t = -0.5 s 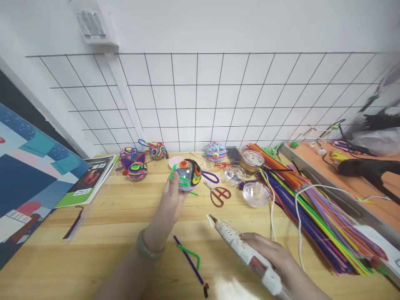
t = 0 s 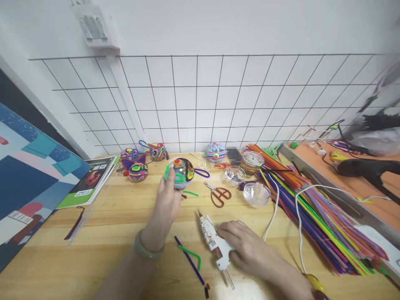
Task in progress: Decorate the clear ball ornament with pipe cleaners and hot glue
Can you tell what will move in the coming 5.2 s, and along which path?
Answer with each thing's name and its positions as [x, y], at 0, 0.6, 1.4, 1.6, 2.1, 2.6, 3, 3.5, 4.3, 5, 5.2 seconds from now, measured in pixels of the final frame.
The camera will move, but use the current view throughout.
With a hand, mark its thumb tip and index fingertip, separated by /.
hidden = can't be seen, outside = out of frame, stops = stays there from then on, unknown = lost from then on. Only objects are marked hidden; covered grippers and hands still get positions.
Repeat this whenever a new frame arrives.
clear ball ornament with green and black pipe cleaner trim: [181, 173] [182, 174] [180, 174] [185, 177] [192, 181] stops
red-handled scissors: [216, 193] [215, 193] [223, 190] [218, 199] [208, 206] [208, 205] [210, 204] [212, 202] stops
left hand: [173, 168]/[178, 165] [174, 169]/[179, 166] [170, 169]/[175, 166] [174, 171]/[181, 167] [183, 175]/[190, 170] [183, 175]/[190, 169] [186, 177]/[188, 169] unknown
right hand: [238, 250]/[214, 234] [218, 198]/[215, 198] [219, 191]/[222, 183] [221, 201]/[218, 187] [214, 216]/[207, 200] [213, 216]/[207, 200] [210, 214]/[204, 205] [212, 214]/[206, 207] [218, 210]/[207, 210] [221, 203]/[217, 216] [222, 202]/[219, 215]

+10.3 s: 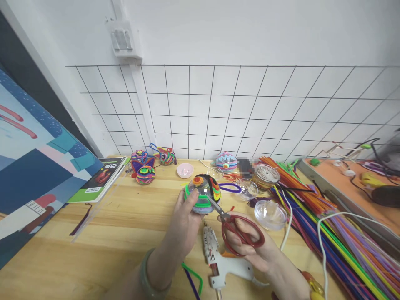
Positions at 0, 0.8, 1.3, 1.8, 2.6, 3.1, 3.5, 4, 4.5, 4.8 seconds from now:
clear ball ornament with green and black pipe cleaner trim: [202, 194] [202, 194] [195, 190] [202, 194] [222, 197] [209, 190] [163, 166] [133, 172] [108, 180] [156, 185]
red-handled scissors: [229, 222] [242, 217] [239, 215] [233, 218] [237, 224] stops
purple pipe cleaner piece: [191, 283] [191, 283] [191, 283] [191, 283] [191, 283] [191, 283] [191, 283] [183, 273] [192, 278] [240, 286]
left hand: [196, 188]/[199, 179] [195, 186]/[200, 182] [196, 186]/[192, 181] [211, 198]/[192, 180] [206, 195]/[211, 185] [208, 199]/[196, 178] [156, 170]/[156, 156] [120, 181]/[126, 163] [95, 191]/[108, 166] [151, 195]/[147, 163]
right hand: [236, 219]/[230, 231] [246, 214]/[240, 228] [237, 218]/[237, 223] [230, 209]/[228, 201] [237, 202]/[230, 188] [242, 204]/[233, 188] [233, 213]/[229, 201] [201, 294]/outside [206, 289]/[190, 279] [238, 266]/[235, 277]

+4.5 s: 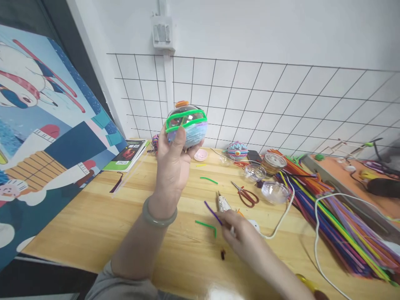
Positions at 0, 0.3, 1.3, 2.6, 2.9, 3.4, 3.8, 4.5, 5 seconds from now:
clear ball ornament with green and black pipe cleaner trim: [186, 125] [208, 136] [244, 164] [246, 169] [243, 171] [245, 172] [246, 172] [242, 170] [240, 167]
purple pipe cleaner piece: [216, 217] [262, 196] [269, 169] [284, 161] [282, 165] [281, 163] [284, 161] [288, 163] [285, 166]
left hand: [183, 128]/[183, 118] [209, 139]/[200, 123] [255, 174]/[237, 150] [251, 173]/[243, 156] [249, 172]/[241, 157] [252, 177]/[244, 158] [251, 176]/[244, 158] [249, 174]/[241, 158] [246, 172]/[238, 155]
right hand: [225, 228]/[212, 222] [257, 195]/[254, 206] [285, 177]/[268, 166] [272, 175]/[256, 166] [268, 175]/[257, 170] [270, 174]/[257, 170] [273, 175]/[258, 171] [263, 176]/[256, 172] [257, 177]/[254, 178]

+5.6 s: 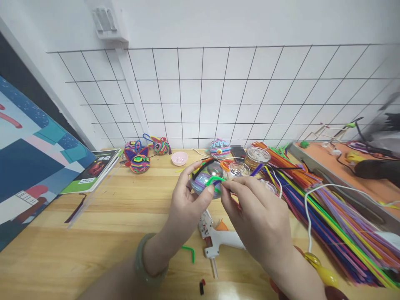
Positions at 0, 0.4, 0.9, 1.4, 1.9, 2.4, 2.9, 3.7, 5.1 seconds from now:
clear ball ornament with green and black pipe cleaner trim: [208, 178] [207, 176] [206, 175] [208, 176] [208, 175] [209, 177] [210, 179] [209, 180] [212, 185]
purple pipe cleaner piece: [253, 173] [252, 175] [220, 178] [227, 206] [219, 187] [217, 182] [216, 186] [216, 191] [230, 188]
left hand: [214, 184]/[203, 163] [211, 182]/[201, 162] [209, 180]/[199, 162] [212, 181]/[201, 162] [211, 180]/[201, 161] [206, 177]/[202, 162] [209, 180]/[204, 163] [213, 183]/[203, 166] [204, 175]/[208, 168]
right hand: [225, 187]/[223, 190] [225, 189]/[219, 189] [224, 189]/[217, 184] [224, 193]/[223, 200] [221, 192]/[221, 194] [227, 191]/[223, 191] [229, 196]/[218, 193] [224, 196]/[218, 197] [255, 172]/[241, 180]

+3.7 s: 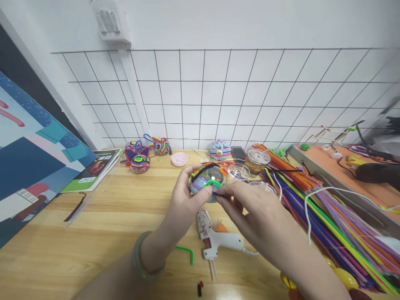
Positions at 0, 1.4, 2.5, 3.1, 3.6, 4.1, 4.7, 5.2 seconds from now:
clear ball ornament with green and black pipe cleaner trim: [208, 182] [212, 186] [210, 184] [210, 184] [212, 185] [195, 172] [181, 163] [189, 167]
purple pipe cleaner piece: [216, 193] [230, 189] [219, 191] [220, 193] [220, 194] [189, 252] [184, 266] [184, 266]
left hand: [212, 184]/[203, 167] [203, 176]/[208, 169] [214, 187]/[204, 168] [216, 189]/[205, 169] [215, 187]/[206, 168] [191, 165]/[186, 159] [173, 157]/[172, 151] [194, 172]/[183, 154]
right hand: [223, 198]/[217, 198] [254, 174]/[240, 182] [229, 194]/[227, 200] [226, 195]/[228, 201] [228, 197]/[229, 205] [199, 246]/[191, 259] [209, 229]/[201, 229] [227, 244]/[209, 229]

